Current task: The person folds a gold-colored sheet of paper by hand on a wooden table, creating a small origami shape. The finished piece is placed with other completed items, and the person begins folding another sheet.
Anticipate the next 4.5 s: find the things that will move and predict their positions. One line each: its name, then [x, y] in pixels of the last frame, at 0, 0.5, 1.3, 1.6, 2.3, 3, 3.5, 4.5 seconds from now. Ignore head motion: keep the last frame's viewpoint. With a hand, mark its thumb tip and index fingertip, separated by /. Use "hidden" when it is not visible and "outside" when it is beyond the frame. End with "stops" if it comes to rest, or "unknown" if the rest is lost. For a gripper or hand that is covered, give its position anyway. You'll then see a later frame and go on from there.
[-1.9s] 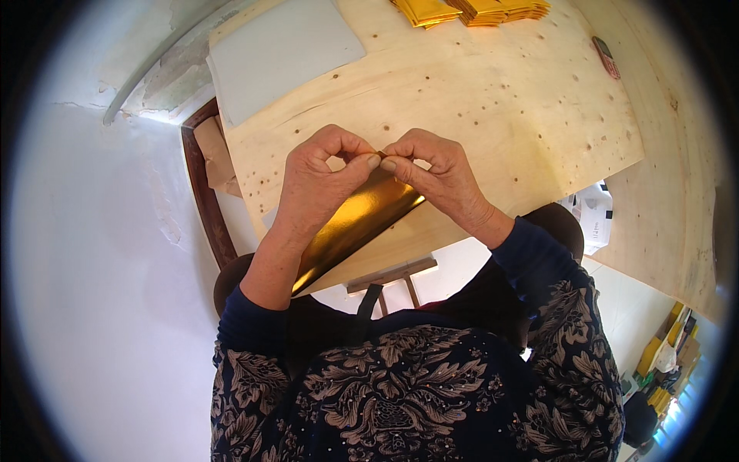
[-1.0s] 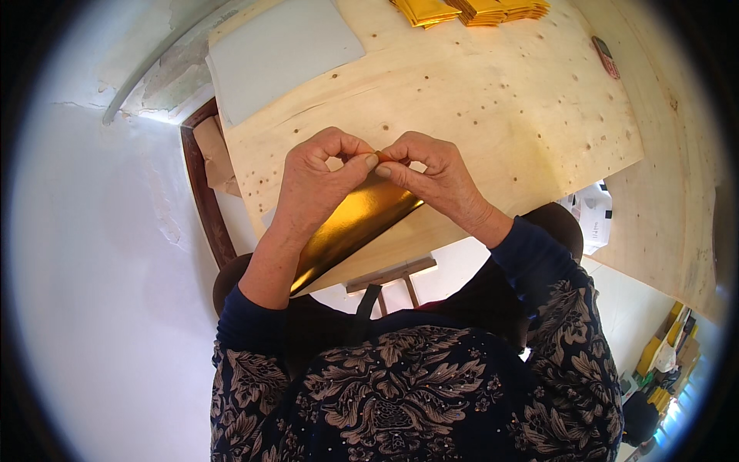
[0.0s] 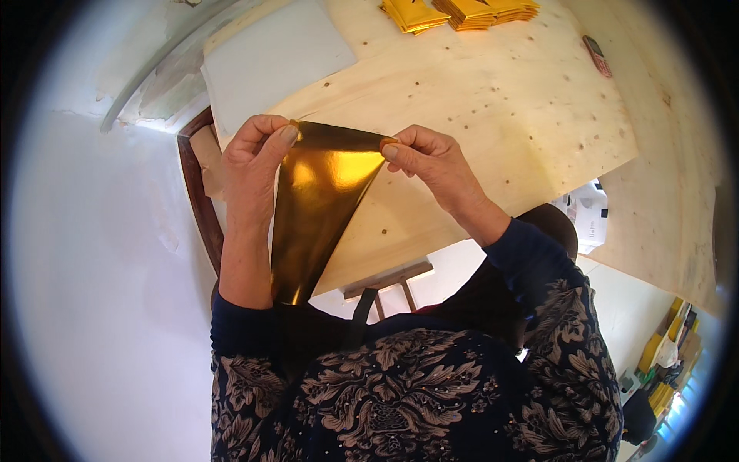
gold foil paper sheet: [320, 202] [323, 203] [391, 128] [369, 94] [352, 97] [369, 119] [365, 116] [362, 117]
left hand: [291, 129]/[287, 123] [296, 132]/[294, 128] [342, 172]/[316, 118] [285, 132]/[245, 104] [278, 154]/[263, 142] [272, 141]/[265, 134] [250, 134]/[253, 126] [255, 134]/[240, 132]
right hand: [385, 149]/[391, 158] [387, 147]/[389, 157] [473, 82]/[464, 81] [513, 72]/[501, 71] [498, 78]/[484, 86] [492, 74]/[486, 77] [492, 74]/[485, 74] [489, 74]/[481, 74]

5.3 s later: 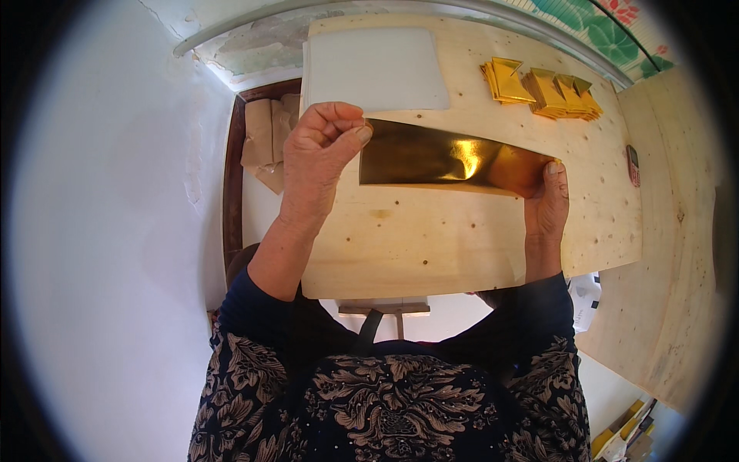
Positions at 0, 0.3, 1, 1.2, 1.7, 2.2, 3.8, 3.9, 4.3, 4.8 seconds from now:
gold foil paper sheet: [453, 158] [453, 158] [449, 161] [443, 157] [389, 236] [393, 233] [394, 234] [396, 232] [403, 229] [398, 233]
left hand: [364, 129]/[356, 111] [372, 131]/[368, 121] [369, 132]/[366, 128] [364, 130]/[360, 126] [316, 216]/[317, 221] [337, 217]/[329, 210] [360, 236]/[339, 201] [360, 235]/[340, 201] [348, 236]/[343, 200] [383, 242]/[365, 205]
right hand: [552, 164]/[545, 159] [550, 164]/[547, 162] [551, 166]/[545, 162] [542, 160]/[535, 159] [454, 216]/[457, 216] [450, 220]/[457, 218] [425, 239]/[458, 206] [425, 235]/[459, 204] [319, 248]/[332, 212] [431, 242]/[443, 214]

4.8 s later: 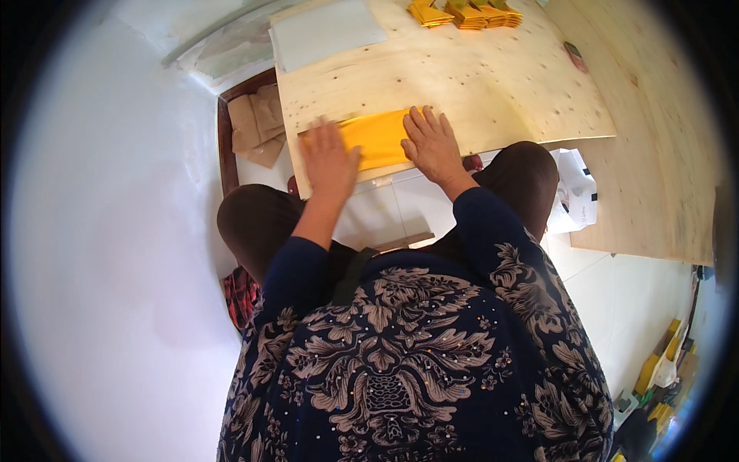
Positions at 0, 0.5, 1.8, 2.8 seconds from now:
left hand: [363, 150]/[341, 123] [358, 200]/[338, 163] [349, 206]/[335, 165] [334, 180]/[339, 182]
right hand: [405, 141]/[408, 117] [406, 141]/[408, 116] [354, 146]/[355, 119] [458, 152]/[450, 103]

